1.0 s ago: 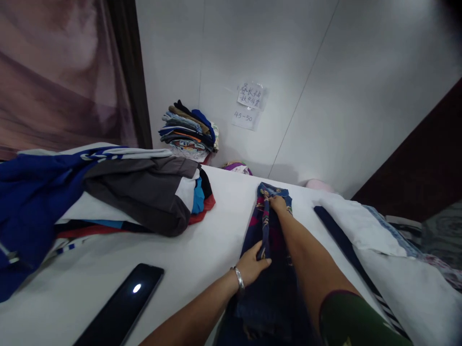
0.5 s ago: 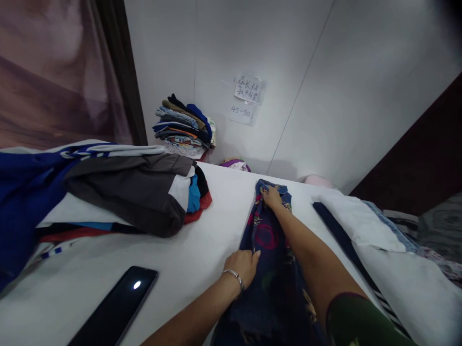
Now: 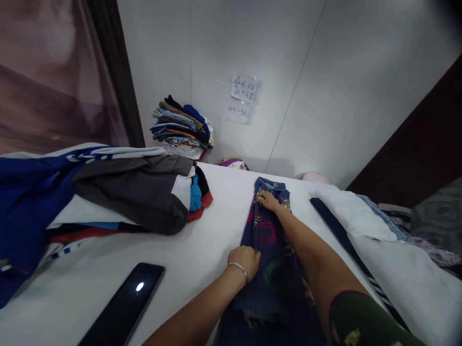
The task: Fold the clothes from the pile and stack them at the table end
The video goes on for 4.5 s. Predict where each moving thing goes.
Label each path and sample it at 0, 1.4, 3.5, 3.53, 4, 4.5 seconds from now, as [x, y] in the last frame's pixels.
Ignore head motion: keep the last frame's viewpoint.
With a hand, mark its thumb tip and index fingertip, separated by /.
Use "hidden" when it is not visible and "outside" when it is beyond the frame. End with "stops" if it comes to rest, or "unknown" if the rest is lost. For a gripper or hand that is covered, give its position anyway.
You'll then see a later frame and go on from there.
blue floral denim shirt: [271, 254] [278, 267] [254, 268] [256, 271] [255, 267] [267, 266]
left hand: [259, 251]/[253, 260] [253, 282]/[235, 263] [201, 242]/[211, 237] [201, 242]/[211, 237] [201, 239]/[211, 227] [217, 238]/[228, 223]
right hand: [259, 198]/[260, 194] [319, 308]/[316, 280] [371, 273]/[373, 262] [373, 281]/[375, 269] [364, 261]/[362, 249] [378, 264]/[384, 247]

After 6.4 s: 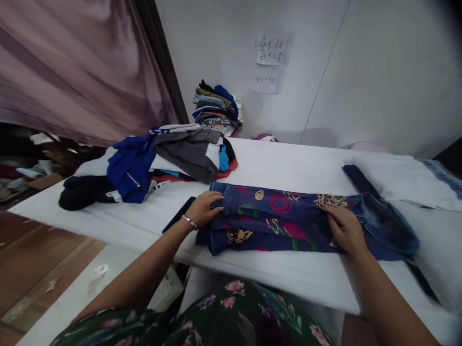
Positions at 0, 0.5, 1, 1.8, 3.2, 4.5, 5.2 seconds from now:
blue floral denim shirt: [296, 221] [295, 220] [295, 218] [289, 221] [271, 216] stops
left hand: [223, 208]/[225, 200] [221, 208]/[224, 207] [218, 215]/[220, 218] [225, 189]/[227, 186] [249, 207]/[250, 195] [250, 208]/[250, 196] [251, 215]/[254, 208]
right hand: [327, 218]/[320, 209] [304, 224]/[296, 213] [309, 224]/[299, 217] [300, 226]/[297, 214] [340, 192]/[339, 187] [329, 205]/[326, 201] [323, 219]/[316, 215]

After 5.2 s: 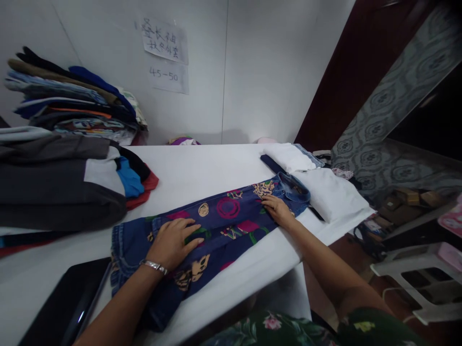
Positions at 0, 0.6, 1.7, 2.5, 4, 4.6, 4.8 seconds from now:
right hand: [265, 205]/[259, 204] [239, 212]/[239, 197] [263, 186]/[260, 182] [294, 183]/[293, 180] [306, 189]/[303, 186] [259, 188]/[259, 178] [258, 187]/[264, 180]

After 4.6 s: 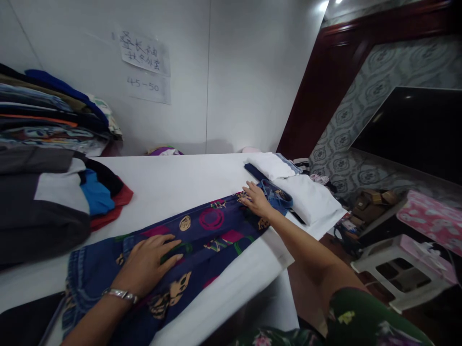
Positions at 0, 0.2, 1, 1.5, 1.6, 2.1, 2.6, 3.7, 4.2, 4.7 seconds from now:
blue floral denim shirt: [209, 239] [209, 240] [224, 235] stops
left hand: [180, 254]/[182, 244] [180, 255]/[182, 244] [183, 261]/[184, 247] [151, 255]/[152, 247] [125, 273]/[126, 266] [123, 331]/[100, 320] [128, 342]/[116, 314] [104, 335]/[97, 317] [101, 316]/[100, 293] [92, 316]/[88, 289]
right hand: [244, 197]/[243, 187] [243, 196]/[248, 189] [229, 213]/[226, 204] [225, 223]/[220, 213] [225, 223]/[220, 213] [221, 240]/[211, 226] [217, 250]/[207, 236] [213, 264]/[199, 253] [153, 291]/[152, 290] [152, 301]/[153, 302]

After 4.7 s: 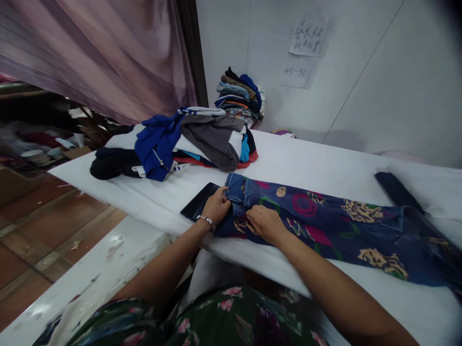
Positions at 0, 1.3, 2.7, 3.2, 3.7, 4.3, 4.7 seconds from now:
blue floral denim shirt: [309, 221] [310, 222] [296, 214] [294, 211] [275, 204] [275, 205] [273, 208]
left hand: [228, 202]/[230, 190] [240, 193]/[240, 188] [247, 181]/[243, 179] [244, 176]/[244, 153] [229, 171]/[225, 152] [266, 178]/[269, 178] [269, 176]/[265, 180]
right hand: [249, 218]/[248, 219] [258, 214]/[258, 199] [256, 213]/[258, 195] [250, 206]/[253, 187] [245, 213]/[245, 196] [354, 217]/[345, 208] [348, 201]/[345, 197]

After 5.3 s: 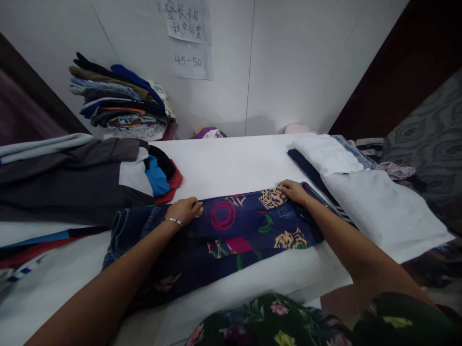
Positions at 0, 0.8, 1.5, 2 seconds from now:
blue floral denim shirt: [224, 235] [225, 233] [241, 234] [241, 231]
left hand: [201, 203]/[196, 209] [207, 219]/[203, 205] [126, 242]/[98, 245] [140, 232]/[128, 225]
right hand: [279, 188]/[279, 191] [267, 213]/[264, 199] [205, 252]/[198, 227] [206, 251]/[203, 229]

